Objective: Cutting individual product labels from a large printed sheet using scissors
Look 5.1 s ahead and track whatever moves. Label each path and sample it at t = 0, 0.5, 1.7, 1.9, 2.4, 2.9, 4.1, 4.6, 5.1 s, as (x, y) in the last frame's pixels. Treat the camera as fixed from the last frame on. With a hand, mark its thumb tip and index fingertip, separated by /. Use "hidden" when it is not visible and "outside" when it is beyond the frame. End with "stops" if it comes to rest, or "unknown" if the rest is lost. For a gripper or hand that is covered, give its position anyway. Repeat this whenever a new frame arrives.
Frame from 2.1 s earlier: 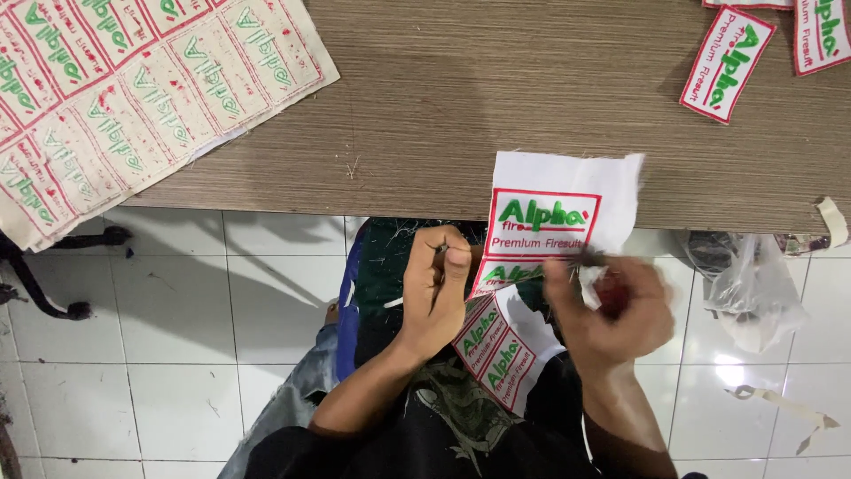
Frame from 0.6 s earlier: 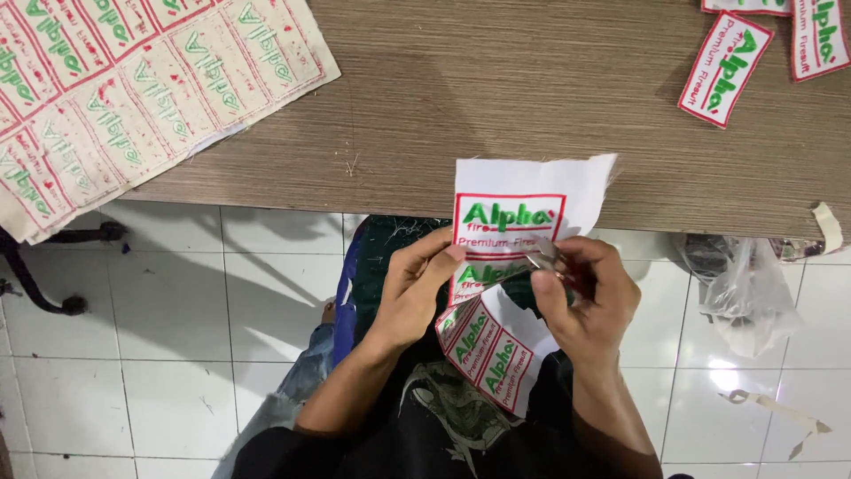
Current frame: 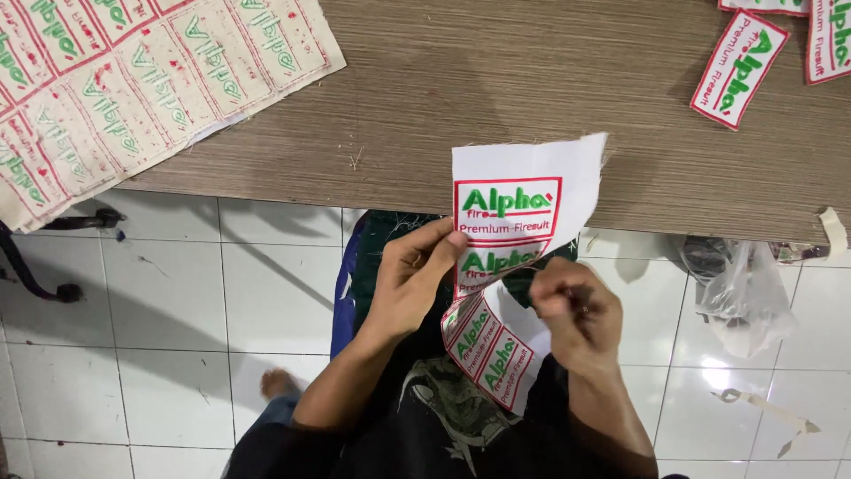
red-handled thread snips: (574, 306) (525, 281) (522, 287) (541, 279) (633, 239) (643, 222) (534, 298) (536, 287) (528, 285)
left hand: (468, 236)/(487, 219) (470, 236)/(484, 213) (463, 235)/(471, 224) (466, 242)/(475, 232) (461, 239)/(472, 232) (458, 258)/(471, 239) (465, 250)/(476, 250) (453, 251)/(466, 251) (483, 268)/(466, 237)
right hand: (542, 289)/(529, 289) (504, 277)/(532, 271) (502, 293)/(524, 281) (494, 280)/(534, 259) (608, 231)/(636, 210) (625, 197)/(633, 200) (508, 293)/(543, 286) (513, 294)/(547, 281) (537, 261)/(513, 253)

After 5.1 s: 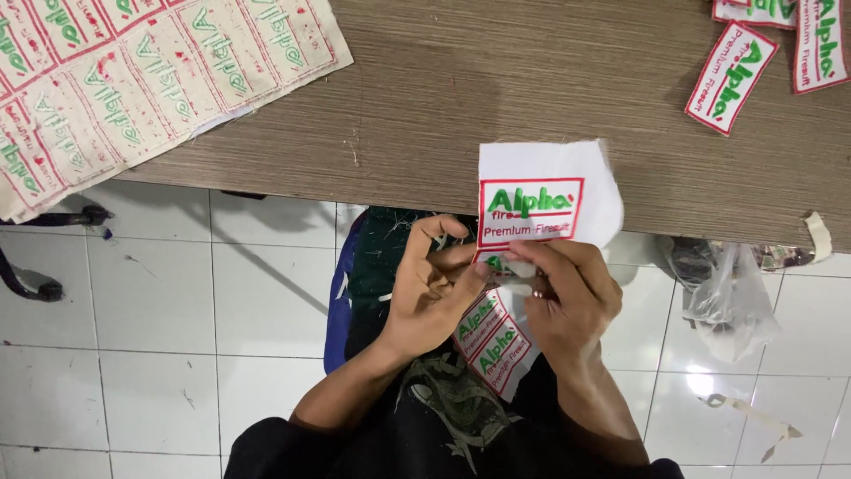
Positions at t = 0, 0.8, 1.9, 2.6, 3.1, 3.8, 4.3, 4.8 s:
white fabric strip of Alpha labels: (516, 250) (514, 269) (516, 266) (520, 269) (537, 246) (532, 240) (539, 239) (530, 221)
red-handled thread snips: (532, 279) (588, 237) (598, 254) (544, 265) (650, 231) (640, 224) (654, 220) (615, 259)
left hand: (489, 261)/(472, 231) (511, 295)/(482, 211) (497, 237)/(494, 236) (499, 257)/(496, 238) (503, 270)/(505, 257) (465, 239)/(450, 193) (482, 246)/(486, 217) (474, 257)/(467, 198)
right hand: (541, 255)/(518, 247) (534, 245)/(554, 252) (602, 266)/(606, 244) (530, 271)/(558, 264) (603, 203)/(596, 210) (594, 204)/(585, 198) (625, 201)/(610, 196) (597, 261)/(630, 236)

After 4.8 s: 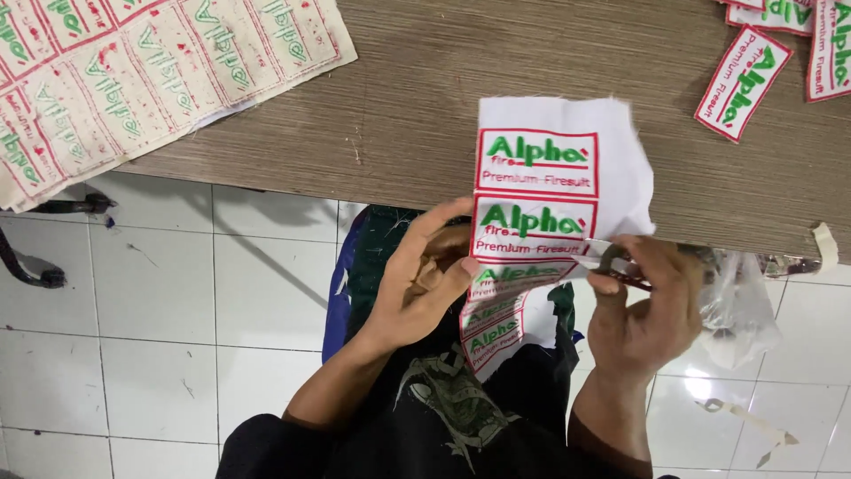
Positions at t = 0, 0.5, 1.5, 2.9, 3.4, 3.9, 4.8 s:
white fabric strip of Alpha labels: (532, 229) (509, 260) (494, 257) (480, 267) (493, 259) (498, 256) (507, 257)
red-handled thread snips: (617, 269) (595, 283) (573, 279) (504, 289) (507, 285) stops
left hand: (474, 264)/(468, 203) (483, 294)/(481, 217) (465, 255)/(464, 223) (451, 280)/(455, 252) (465, 283)/(459, 251) (463, 278)/(465, 265) (467, 277)/(473, 267)
right hand: (599, 270)/(633, 245) (541, 260)/(555, 265) (552, 278)/(571, 258) (496, 310)/(520, 287) (499, 306)/(526, 288) (497, 300)/(530, 288) (507, 310)/(528, 287)

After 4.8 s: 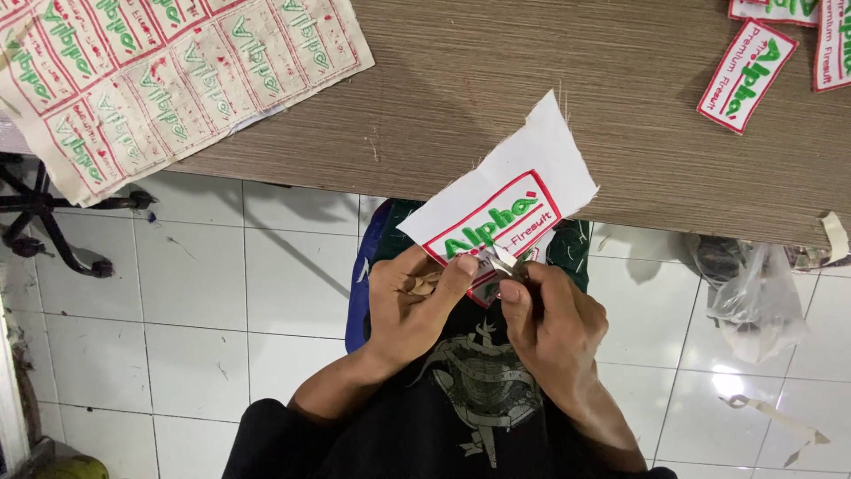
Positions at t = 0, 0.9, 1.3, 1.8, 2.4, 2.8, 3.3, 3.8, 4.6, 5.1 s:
white fabric strip of Alpha labels: (505, 245) (510, 279) (500, 275) (505, 260) (508, 251) (511, 257) (524, 228) (524, 228) (516, 243) (519, 247)
red-handled thread snips: (512, 269) (606, 231) (604, 244) (628, 257) (572, 246) (594, 256) (583, 256) (559, 262) (607, 262) (657, 235)
left hand: (469, 263)/(477, 254) (475, 278)/(478, 266) (388, 271)/(473, 222) (508, 254)/(490, 283) (495, 246)/(504, 237) (507, 229)/(515, 249) (518, 238)/(520, 239) (482, 250)/(506, 231) (483, 248)/(509, 245) (490, 258)/(507, 238)
right hand: (508, 293)/(529, 274) (563, 244)/(577, 240) (551, 226)/(548, 255) (628, 277)/(632, 244) (552, 249)/(583, 230) (554, 250)/(556, 256) (557, 259)/(606, 248) (534, 262)/(569, 246) (552, 238)/(582, 209) (635, 198)/(633, 200)

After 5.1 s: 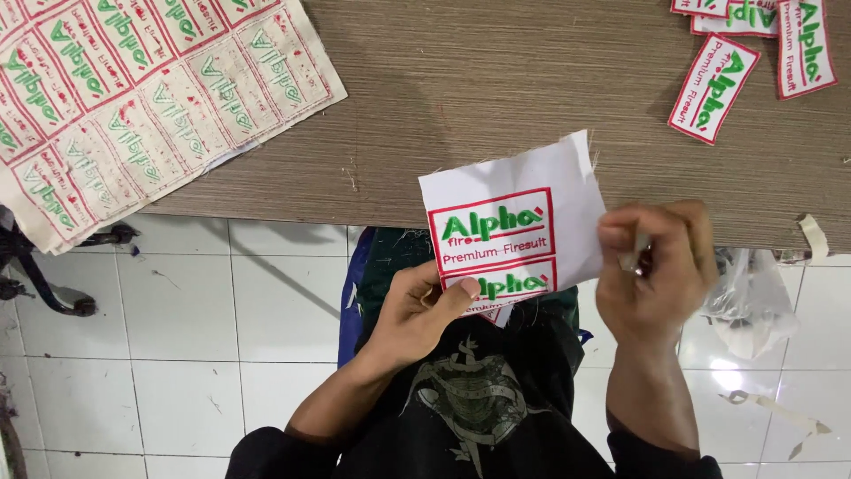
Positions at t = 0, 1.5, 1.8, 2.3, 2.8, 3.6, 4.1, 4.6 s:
red-handled thread snips: (638, 255) (557, 291) (562, 294) (545, 296) (535, 292) (643, 277) (594, 273) (616, 240)
left hand: (474, 287)/(490, 265) (476, 282)/(485, 260) (476, 283)/(487, 259) (470, 282)/(487, 261) (471, 283)/(484, 263) (483, 254)/(498, 248) (484, 274)/(502, 265) (489, 290)/(506, 265)
right hand: (613, 220)/(612, 221) (528, 294)/(564, 285) (536, 291)/(569, 290) (515, 298)/(560, 290) (518, 296)/(555, 293) (613, 296)/(636, 263) (564, 230)/(584, 212) (583, 232)/(609, 165)

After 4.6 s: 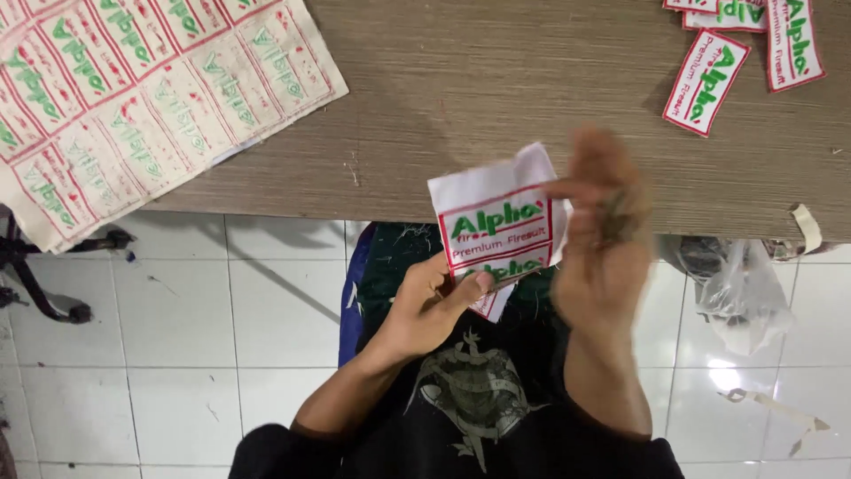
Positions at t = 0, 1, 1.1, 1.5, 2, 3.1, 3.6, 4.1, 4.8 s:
white fabric strip of Alpha labels: (505, 266) (499, 249) (497, 248) (496, 251) (486, 279) (471, 272) stops
red-handled thread snips: (614, 218) (495, 264) (492, 263) (496, 267) (574, 241) (514, 260) (507, 280) (522, 274) (510, 276)
left hand: (489, 277)/(506, 252) (443, 263)/(462, 261) (443, 260)/(460, 259) (445, 258)/(459, 256) (470, 277)/(477, 265) (454, 270)/(458, 269) (449, 271)/(460, 264) (448, 273)/(452, 274) (454, 275)/(454, 267)
right hand: (581, 211)/(605, 146) (478, 266)/(503, 248) (480, 267)/(504, 252) (478, 265)/(507, 259) (520, 246)/(555, 228) (507, 273)/(532, 257) (485, 288)/(520, 273) (502, 289)/(546, 265) (493, 287)/(532, 265)

